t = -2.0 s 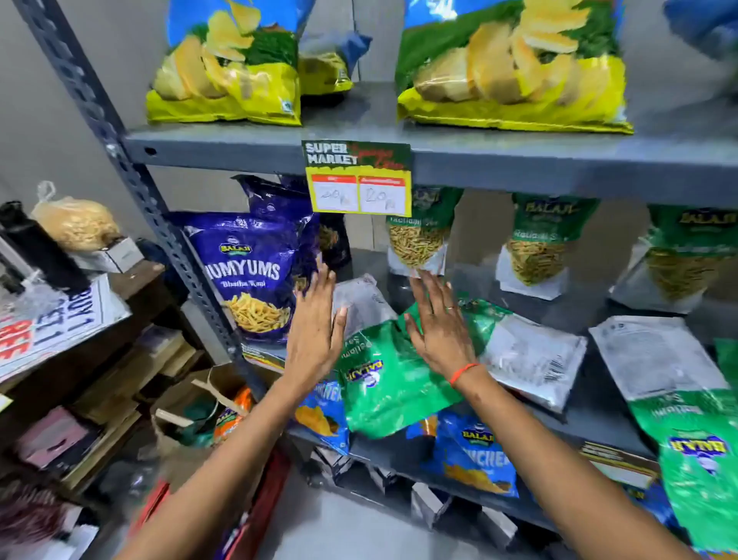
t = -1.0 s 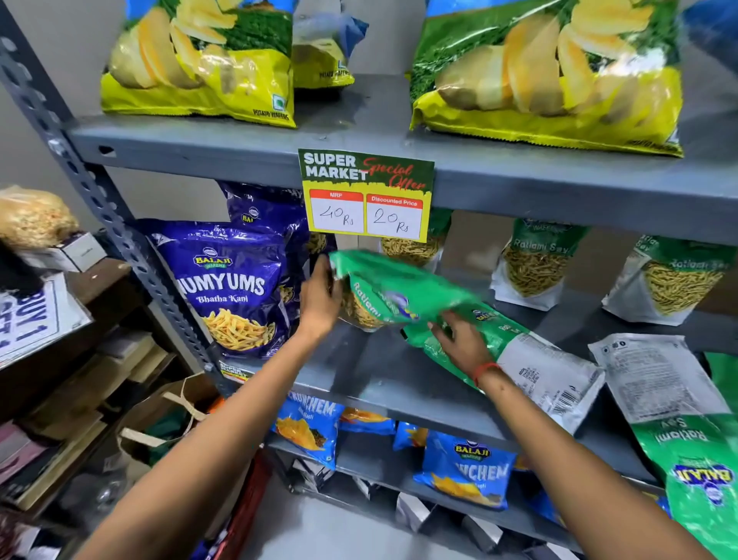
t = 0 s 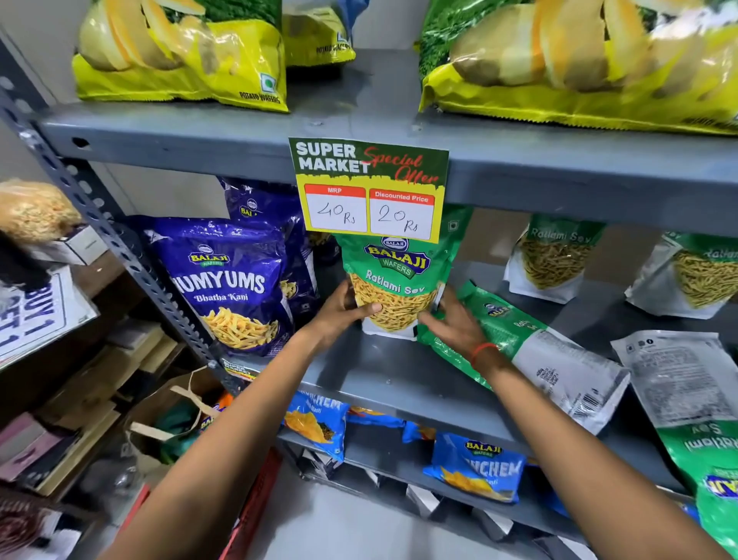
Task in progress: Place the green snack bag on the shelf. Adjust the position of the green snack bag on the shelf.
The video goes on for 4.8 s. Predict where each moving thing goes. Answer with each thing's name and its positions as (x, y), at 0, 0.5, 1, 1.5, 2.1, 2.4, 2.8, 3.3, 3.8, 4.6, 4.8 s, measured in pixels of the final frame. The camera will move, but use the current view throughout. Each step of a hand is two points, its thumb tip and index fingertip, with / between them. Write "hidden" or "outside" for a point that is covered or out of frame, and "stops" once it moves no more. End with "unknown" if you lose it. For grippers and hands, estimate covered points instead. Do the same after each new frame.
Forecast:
green Balaji Ratlami Sev bag: (394, 277) (373, 299) (379, 298) (369, 298) stops
green Balaji Ratlami Sev bag: (525, 352) (525, 352) (525, 352) (537, 357) (541, 293) (570, 293) (580, 310) (593, 322) stops
green Balaji Ratlami Sev bag: (695, 427) (695, 427) (695, 427) (695, 427) (695, 427) (695, 427) (695, 427) (695, 427) (673, 436) outside outside
left hand: (384, 309)/(372, 281) (358, 340)/(343, 311) (377, 340)/(342, 319) (459, 389)/(443, 379) (495, 321)/(507, 306) (517, 324)/(520, 305) (535, 360)/(515, 336) (585, 387)/(536, 338) (651, 442)/(676, 394) (731, 356)/(728, 341) outside
right hand: (416, 313)/(427, 293) (394, 348)/(420, 316) (442, 364)/(457, 321) (519, 396)/(512, 385) (605, 284)/(592, 277) (625, 298)/(608, 293) (631, 341)/(616, 330) (659, 374)/(647, 356) outside outside outside

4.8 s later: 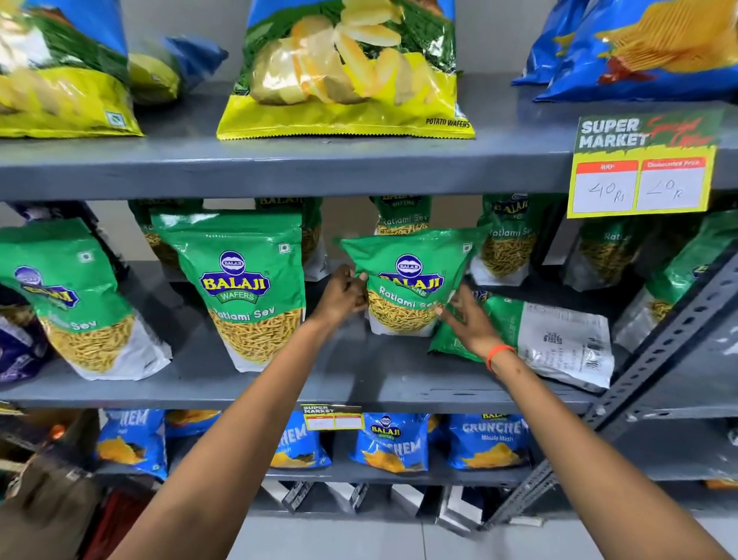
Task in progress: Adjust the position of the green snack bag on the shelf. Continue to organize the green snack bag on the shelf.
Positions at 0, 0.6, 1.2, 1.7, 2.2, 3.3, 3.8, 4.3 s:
green Balaji Ratlami Sev bag: (525, 335) (525, 335) (525, 335) (513, 331) (525, 321) (510, 278) (511, 281) (531, 298)
left hand: (365, 275)/(362, 277) (383, 325)/(372, 305) (389, 356)/(368, 339) (428, 383)/(419, 392) (484, 362)/(481, 368) (491, 279)/(486, 278) (518, 307)/(490, 289) (520, 318)/(511, 312)
right hand: (436, 309)/(448, 289) (416, 325)/(436, 292) (429, 353)/(437, 311) (513, 375)/(504, 344) (526, 342)/(528, 333) (564, 270)/(568, 261) (564, 288)/(550, 291) (590, 309)/(576, 313)

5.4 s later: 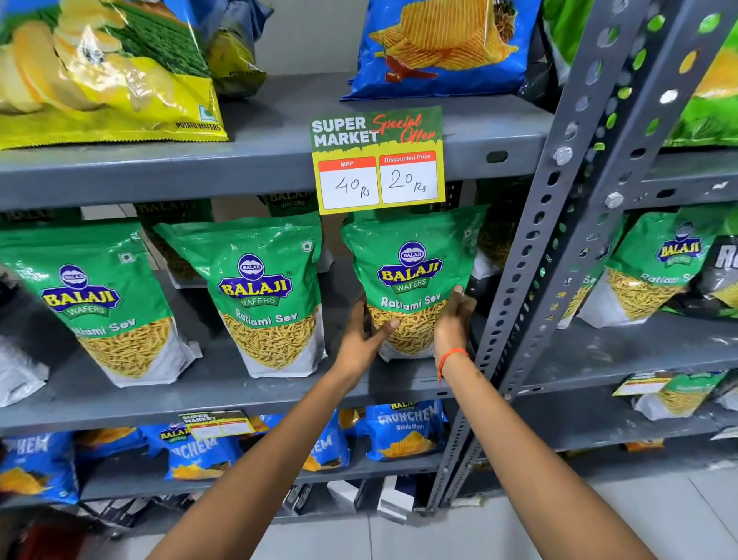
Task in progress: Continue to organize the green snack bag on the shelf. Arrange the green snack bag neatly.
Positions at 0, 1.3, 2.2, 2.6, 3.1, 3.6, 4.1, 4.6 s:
green Balaji Ratlami Sev bag: (99, 304) (99, 304) (99, 304) (99, 304) (99, 304) (109, 298) (121, 297) (88, 297)
green Balaji Ratlami Sev bag: (258, 294) (258, 294) (290, 291) (290, 290) (325, 300) stops
left hand: (397, 322)/(377, 298) (244, 300)/(197, 274) (253, 335)/(236, 315) (224, 320)/(205, 294) (117, 321)/(85, 282) (76, 326)/(65, 303) (85, 335)/(99, 321) outside
right hand: (460, 288)/(451, 297) (308, 288)/(333, 258) (309, 302)/(320, 299) (311, 288)/(332, 282) (197, 282)/(246, 267) (123, 316)/(172, 303) (122, 328)/(174, 308) (36, 290)/(60, 264)

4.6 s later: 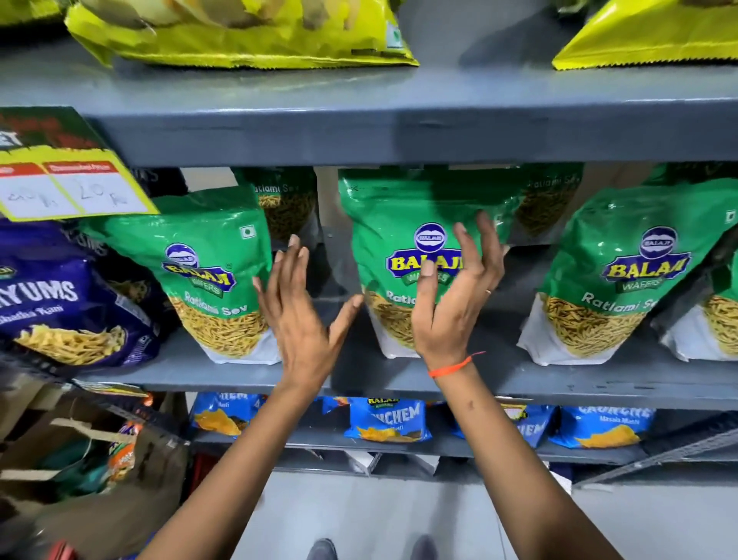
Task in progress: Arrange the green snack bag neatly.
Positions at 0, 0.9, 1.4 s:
green Balaji Ratlami Sev bag: (208, 279) (241, 280) (256, 278)
left hand: (353, 288)/(300, 250) (204, 319)/(205, 302) (219, 317)/(219, 311)
right hand: (434, 257)/(458, 227) (229, 329)/(274, 288) (252, 327)/(290, 286)

